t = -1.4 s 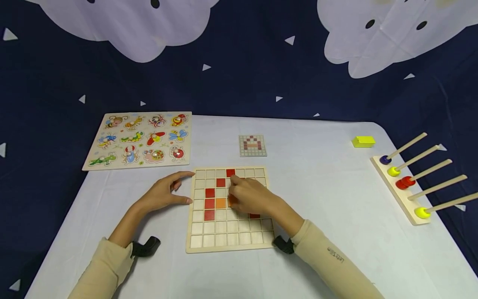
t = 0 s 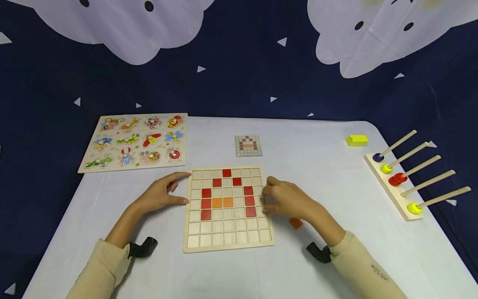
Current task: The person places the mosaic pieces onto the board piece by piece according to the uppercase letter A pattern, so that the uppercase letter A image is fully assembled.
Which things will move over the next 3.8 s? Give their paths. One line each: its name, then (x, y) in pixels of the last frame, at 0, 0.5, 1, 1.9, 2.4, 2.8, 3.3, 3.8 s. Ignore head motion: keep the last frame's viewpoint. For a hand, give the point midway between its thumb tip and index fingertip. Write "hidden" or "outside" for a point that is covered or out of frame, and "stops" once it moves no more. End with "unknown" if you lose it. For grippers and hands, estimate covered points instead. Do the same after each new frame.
orange square mosaic tile: (296, 223) (296, 223) (296, 223) (285, 217) (267, 209) (252, 205) (240, 201) (239, 201)
right hand: (264, 206) (291, 219) (298, 226) (289, 221) (271, 213) (257, 208) (245, 205) (243, 204)

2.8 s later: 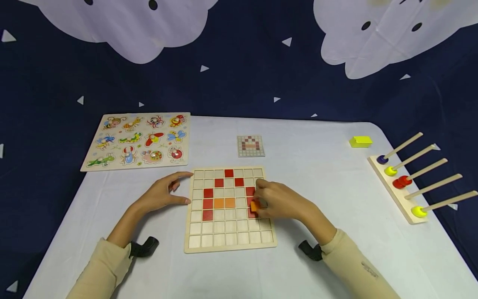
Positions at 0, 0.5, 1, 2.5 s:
orange square mosaic tile: (255, 206) (242, 202) (241, 202) (239, 206)
left hand: (192, 188) (192, 188) (192, 188) (196, 140)
right hand: (259, 210) (247, 206) (245, 205) (252, 129)

